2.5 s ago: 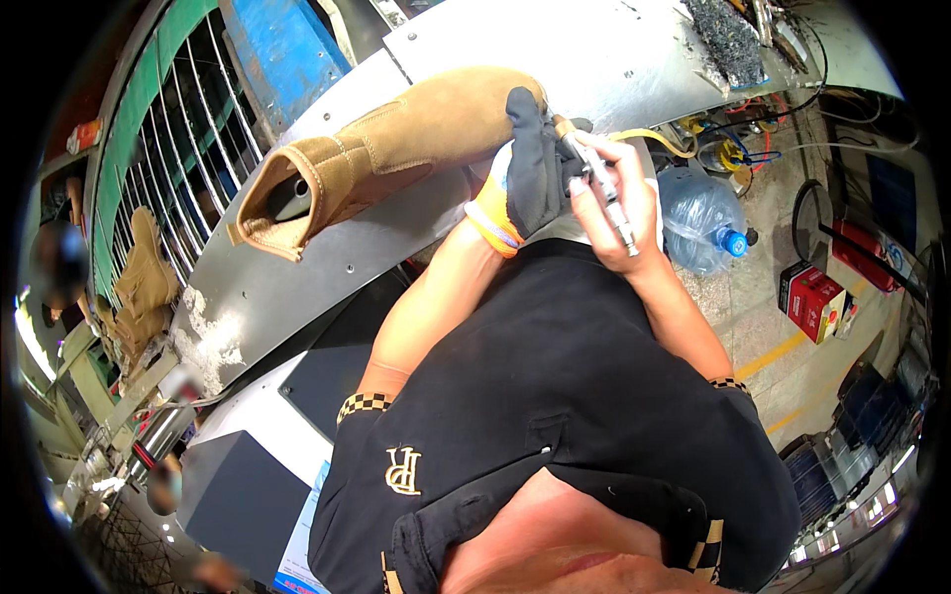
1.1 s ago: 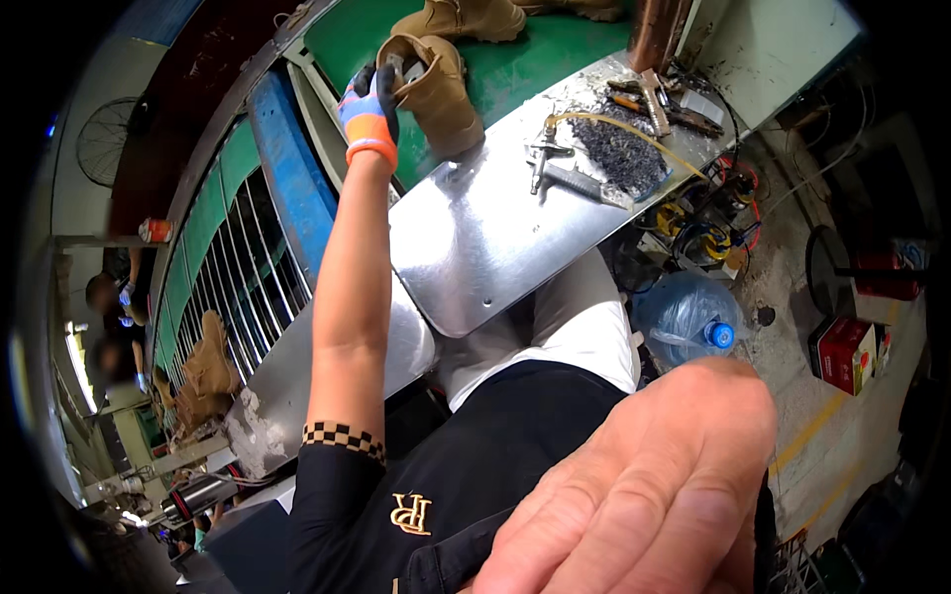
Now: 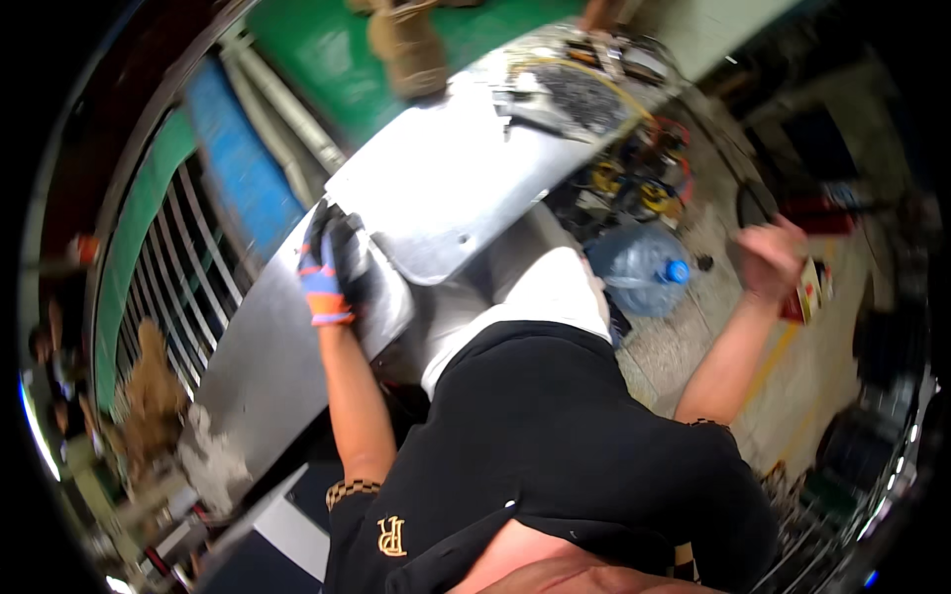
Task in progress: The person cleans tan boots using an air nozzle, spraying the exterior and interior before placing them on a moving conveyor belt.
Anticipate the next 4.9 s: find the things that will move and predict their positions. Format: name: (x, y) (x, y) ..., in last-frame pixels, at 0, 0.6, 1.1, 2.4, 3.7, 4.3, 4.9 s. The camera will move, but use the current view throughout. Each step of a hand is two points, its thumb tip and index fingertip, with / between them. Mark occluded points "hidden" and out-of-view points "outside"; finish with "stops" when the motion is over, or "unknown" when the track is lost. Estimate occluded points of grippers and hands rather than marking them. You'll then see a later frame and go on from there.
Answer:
left hand: (331, 228)/(327, 205) (348, 212)/(336, 189) (592, 215)/(617, 166) (308, 210)/(299, 196) (397, 127)/(364, 104) (363, 135)/(364, 115) (422, 155)/(414, 112)
right hand: (845, 307)/(851, 315) (613, 353)/(612, 360) (515, 185)/(494, 161) (462, 401)/(410, 416) (439, 115)/(373, 147) (459, 126)/(388, 122) (415, 205)/(389, 173)

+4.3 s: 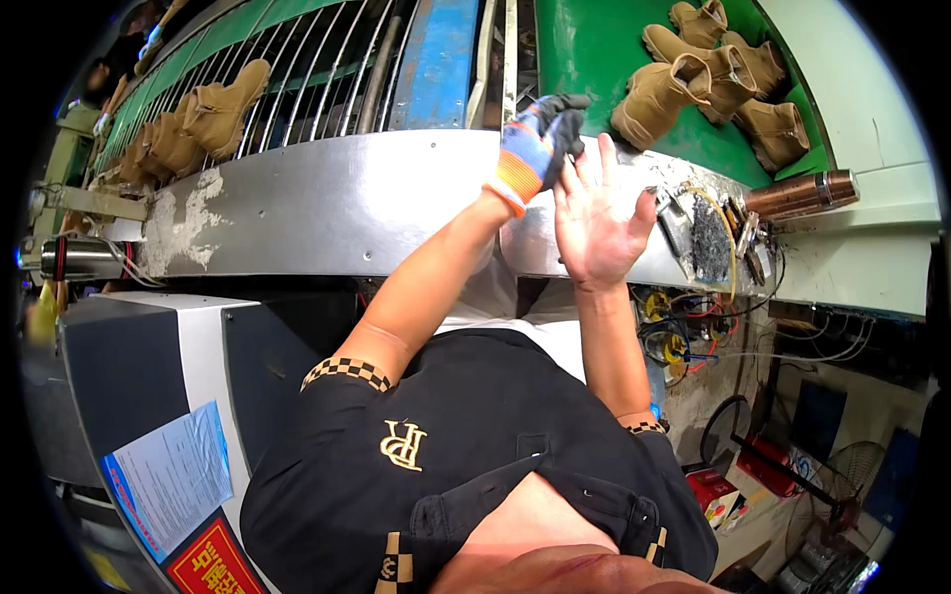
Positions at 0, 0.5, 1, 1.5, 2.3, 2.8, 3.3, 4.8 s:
left hand: (576, 125)/(585, 113) (620, 185)/(634, 153) (568, 224)/(573, 201) (560, 223)/(561, 213) (558, 211)/(552, 168) (551, 177)/(562, 172) (543, 181)/(550, 176) (583, 195)/(576, 154)
right hand: (656, 192)/(598, 135) (572, 205)/(562, 165) (566, 221)/(572, 174) (561, 238)/(578, 179) (626, 239)/(609, 191) (637, 260)/(588, 185) (591, 266)/(594, 193) (607, 243)/(606, 182)

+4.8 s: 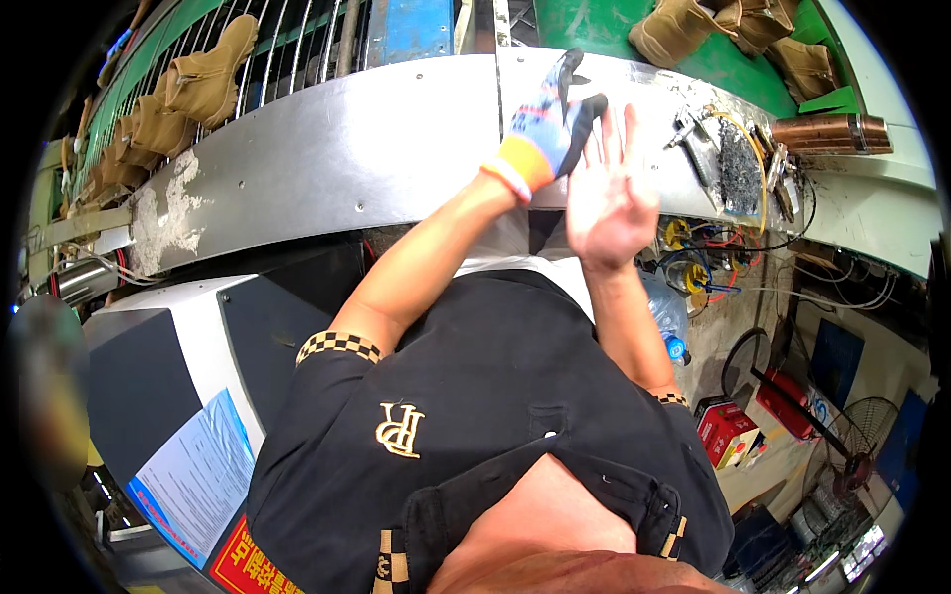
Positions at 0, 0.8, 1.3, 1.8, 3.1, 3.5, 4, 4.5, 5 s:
left hand: (600, 118)/(589, 73) (547, 78)/(560, 68) (527, 111)/(528, 86) (433, 60)/(432, 43) (451, 59)/(443, 47) (449, 61)/(441, 46) (452, 62)/(443, 45) (467, 76)/(453, 54) (533, 100)/(519, 68)
right hand: (636, 174)/(626, 104) (699, 190)/(648, 99) (587, 165)/(583, 119) (595, 166)/(597, 143) (647, 154)/(648, 150) (649, 149)/(646, 139) (637, 165)/(642, 150) (641, 207)/(655, 176) (591, 189)/(605, 129)

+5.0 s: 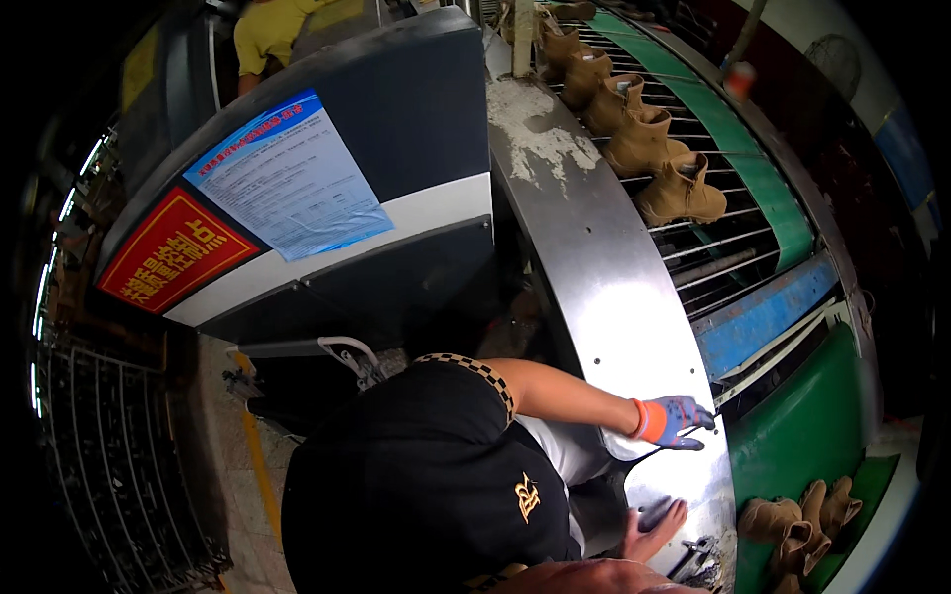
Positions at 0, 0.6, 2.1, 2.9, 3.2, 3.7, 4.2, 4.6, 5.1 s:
metal air nozzle with yellow hose: (692, 554) (692, 554) outside (748, 510) (710, 499) (668, 495) (656, 496) (661, 471) (657, 459)
tan boot: (679, 195) (679, 195) (693, 393) (714, 453) (710, 433) (693, 406) (662, 374) (654, 346) (644, 367)
left hand: (693, 455)/(710, 434) (717, 265)/(719, 235) (712, 395)/(760, 384) (757, 439)/(796, 412) (769, 404)/(793, 387) (775, 358)/(787, 347) (734, 283)/(732, 304) (649, 276)/(651, 279) (596, 345)/(583, 347)
right hand: (637, 512)/(682, 502) (672, 570)/(691, 558) outside (728, 508)/(764, 485) (686, 495)/(715, 477) (650, 490)/(665, 478) (639, 492)/(653, 479) (648, 459)/(663, 451) (646, 448)/(661, 441)

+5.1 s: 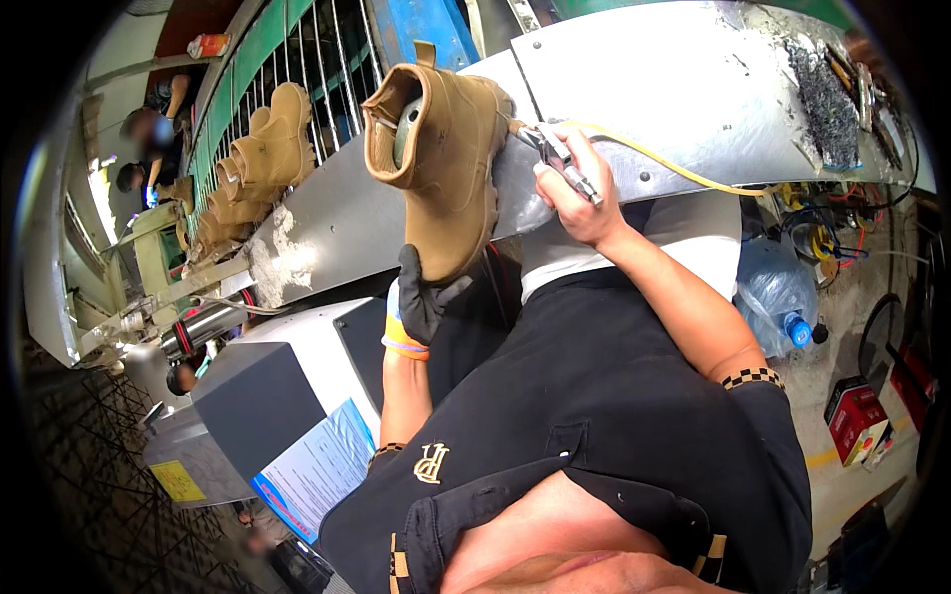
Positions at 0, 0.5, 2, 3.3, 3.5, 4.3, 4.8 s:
metal air nozzle with yellow hose: (554, 156) (580, 173) (677, 190) (798, 128) (809, 131) (807, 129) (809, 141)
tan boot: (444, 166) (465, 149) (482, 138) hidden hidden hidden hidden
tan boot: (273, 144) (273, 144) (273, 144) (273, 144) (273, 144) (377, 166) (393, 196)
left hand: (404, 248)/(434, 234) (465, 225)/(522, 222) (624, 171)/(661, 174) outside outside (435, 215)/(420, 203) (470, 139)/(449, 80)
right hand: (543, 168)/(538, 141) (566, 185)/(556, 157) (664, 216)/(661, 172) (781, 125)/(793, 96) (800, 133)/(805, 102) (795, 127)/(801, 96) (800, 141)/(807, 112)

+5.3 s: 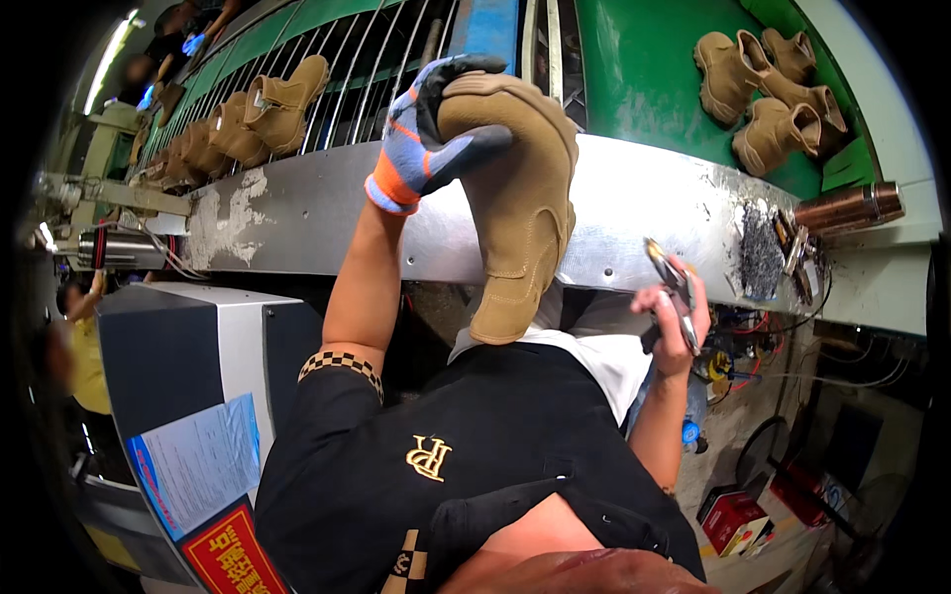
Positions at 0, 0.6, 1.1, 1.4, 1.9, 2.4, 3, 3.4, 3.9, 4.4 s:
metal air nozzle with yellow hose: (675, 287) (623, 188) (588, 257) (574, 264) (575, 263) (553, 240) (550, 250) (553, 253) (578, 290) (635, 292)
tan boot: (516, 200) (518, 169) (497, 174) (476, 176) (456, 188) (431, 187) (457, 219) (479, 204) (490, 197) (491, 204)
left hand: (503, 140)/(489, 68) (507, 94)/(511, 47) (469, 72)/(491, 39) (430, 70)/(460, 45) (378, 96)/(423, 90) (336, 194)/(354, 184) (406, 286)/(433, 297) (443, 270)/(481, 293) (472, 262)/(516, 292) (537, 251)/(588, 304)
right hand: (663, 297)/(670, 257) (604, 202)/(607, 155) (573, 266)/(580, 224) (560, 275)/(566, 236) (566, 273)/(569, 240) (543, 249)/(547, 215) (540, 257)/(548, 222) (540, 258)/(542, 228) (562, 298)/(557, 267) (619, 303)/(611, 286)

